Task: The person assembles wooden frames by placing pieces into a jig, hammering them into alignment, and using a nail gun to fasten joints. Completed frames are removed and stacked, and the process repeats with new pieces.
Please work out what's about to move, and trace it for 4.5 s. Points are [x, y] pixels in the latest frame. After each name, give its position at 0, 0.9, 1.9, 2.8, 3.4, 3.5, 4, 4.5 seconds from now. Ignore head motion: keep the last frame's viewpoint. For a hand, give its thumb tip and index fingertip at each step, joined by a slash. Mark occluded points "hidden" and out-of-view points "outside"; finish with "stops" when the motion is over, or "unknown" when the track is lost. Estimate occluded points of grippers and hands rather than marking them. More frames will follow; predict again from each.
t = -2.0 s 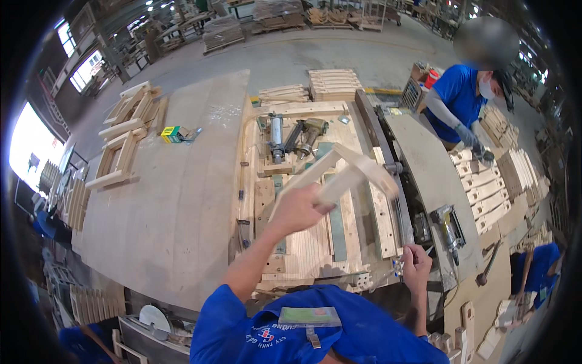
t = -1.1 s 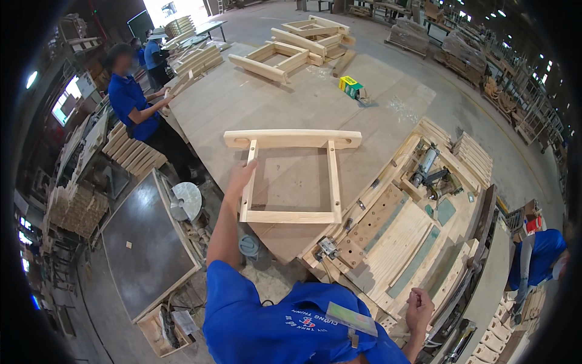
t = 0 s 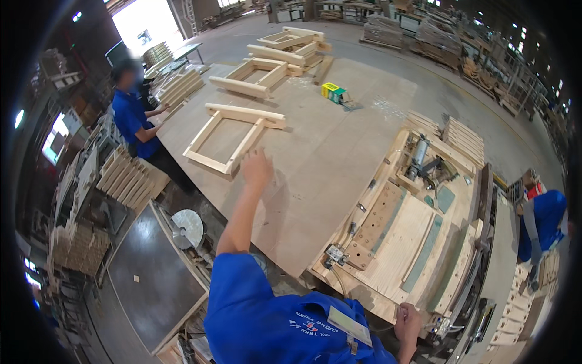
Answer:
wooden frame: hidden outside outside [428, 237] [414, 240] stops
left hand: [271, 156]/[261, 149] [411, 322]/[415, 317] [431, 325]/[435, 322] [397, 268]/[400, 263] [389, 270]/[391, 263] [387, 270]/[389, 263] [375, 256]/[381, 247] [410, 258]/[409, 253]
right hand: [400, 311]/[403, 307] outside unknown

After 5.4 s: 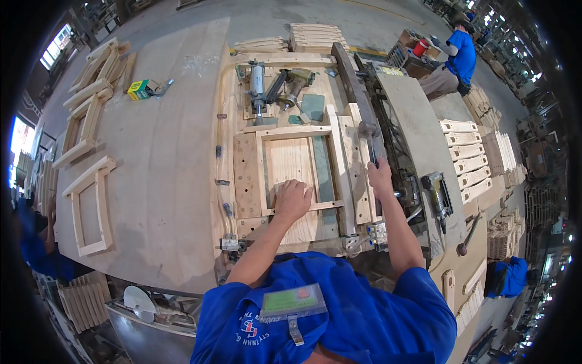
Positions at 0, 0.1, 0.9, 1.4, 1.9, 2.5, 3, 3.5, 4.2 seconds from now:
metal mallet: [370, 144] [368, 146] [418, 111] [354, 96] [333, 108] [362, 136] [361, 131] stops
pneumatic nail gun with hose: [437, 195] [437, 195] [437, 195] [437, 195] [437, 195] [437, 195] [434, 191] [411, 206] [358, 217]
left hand: [311, 189]/[305, 186] [307, 190]/[302, 187] [308, 191]/[302, 189] [307, 192]/[300, 189] [307, 192]/[301, 188] [307, 192]/[302, 190] [308, 193]/[302, 191] [338, 221]/[334, 219] [354, 229]/[345, 236]
right hand: [370, 161]/[372, 160] [371, 166]/[368, 170] [404, 161]/[389, 171] [357, 123]/[350, 142] [337, 137]/[335, 151] [372, 163]/[378, 157] [427, 198]/[438, 181] [406, 207]/[404, 213] [353, 218]/[355, 214]

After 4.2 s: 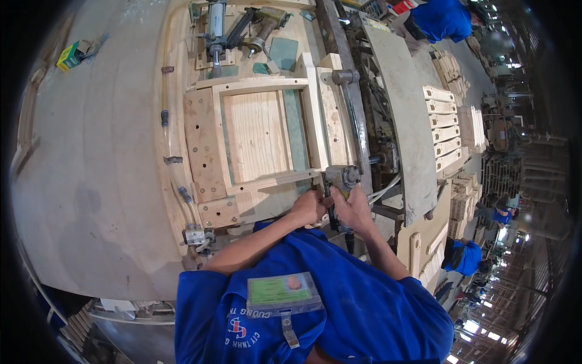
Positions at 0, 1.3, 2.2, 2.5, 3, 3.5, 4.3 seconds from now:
pneumatic nail gun with hose: [340, 189] [329, 85] [236, 78] [232, 78] [234, 86] [247, 179] [246, 185]
left hand: [332, 198]/[321, 204] [319, 115]/[315, 118] [264, 94]/[266, 96] [261, 94]/[262, 94] [265, 97]/[268, 99] [280, 174]/[287, 174] [277, 175]/[285, 171]
right hand: [335, 190]/[336, 185] [319, 84]/[323, 87] [241, 95]/[243, 80] [239, 93]/[238, 80] [241, 101]/[233, 78] [261, 191]/[242, 172] [261, 190]/[240, 174]

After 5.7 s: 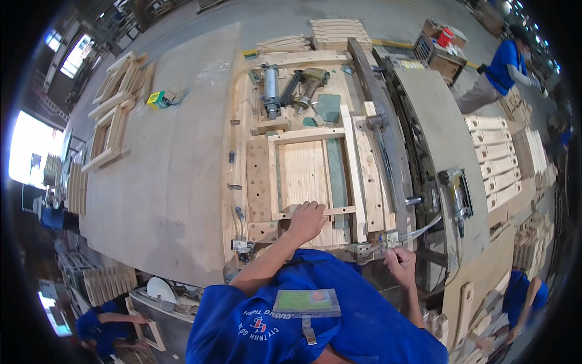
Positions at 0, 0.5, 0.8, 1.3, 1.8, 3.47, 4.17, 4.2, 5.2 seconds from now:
wooden frame: [312, 174] [313, 171] [320, 165] [290, 155] [182, 204] [104, 212] stops
wooden frame: hidden hidden hidden hidden hidden hidden outside outside [443, 341]
left hand: [326, 219]/[322, 208] [330, 217]/[325, 208] [340, 211]/[336, 199] [305, 204]/[292, 186] [149, 236]/[155, 239] [126, 240]/[117, 239] [271, 212]/[269, 201] [285, 211]/[283, 201] [365, 252]/[369, 246]
right hand: [390, 248]/[384, 253] [391, 242]/[389, 242] [401, 207]/[399, 200] [385, 173]/[366, 164] [345, 209]/[343, 199] [319, 248]/[321, 234] [371, 301]/[377, 290] [385, 304]/[391, 293] [462, 335]/[473, 331]

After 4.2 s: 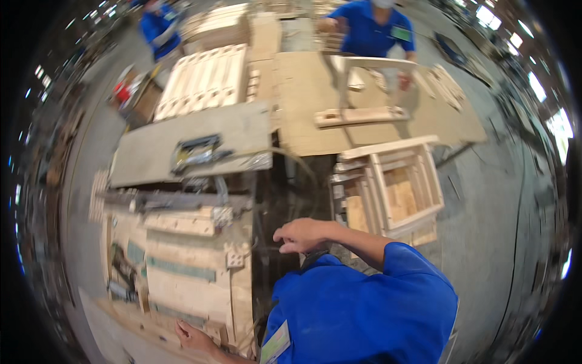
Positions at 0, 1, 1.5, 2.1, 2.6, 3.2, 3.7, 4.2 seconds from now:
wooden frame: [403, 185] [339, 178] [161, 262] [168, 283] stops
left hand: [177, 319]/[174, 316] [197, 277]/[195, 271] [218, 284]/[198, 277] [199, 288]/[195, 289] [202, 291]/[197, 291] [203, 292]/[198, 293] [193, 329]/[189, 329] [184, 285]/[183, 285]
right hand: [285, 246]/[279, 235] [349, 139]/[347, 123] [167, 204]/[169, 178] [160, 247]/[159, 230] [168, 248]/[166, 235] [174, 252]/[168, 240] [203, 286]/[199, 281] [212, 210]/[205, 197]

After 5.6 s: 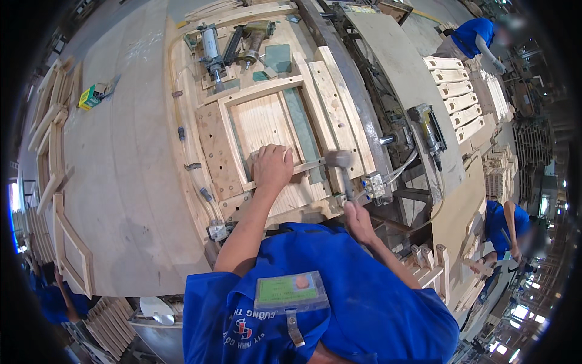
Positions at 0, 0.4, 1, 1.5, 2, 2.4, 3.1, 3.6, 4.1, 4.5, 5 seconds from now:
metal mallet: [344, 173] [359, 171] [332, 57] [307, 81] [338, 76] [335, 79] [335, 79] [335, 79] [335, 79] [335, 79] hidden
pneumatic nail gun with hose: [427, 129] [427, 129] [427, 129] [427, 129] [427, 129] [427, 129] [423, 138] [351, 171] [351, 172] [354, 157] [324, 79]
left hand: [289, 150]/[283, 150] [289, 152]/[285, 151] [289, 151]/[283, 149] [289, 152]/[283, 150] [287, 151]/[281, 150] [284, 155]/[279, 154] [321, 178]/[318, 175] [345, 184]/[340, 193] [346, 185]/[343, 190] [347, 172]/[340, 181] [321, 100]/[319, 107]
right hand: [357, 198]/[355, 207] [358, 203]/[356, 203] [338, 89]/[338, 94] [324, 94]/[326, 108] [348, 96]/[355, 95] [402, 112]/[410, 100] [417, 138]/[417, 139] [344, 173]/[348, 168] [343, 175]/[347, 169] [344, 162]/[348, 156] [311, 80]/[317, 75]

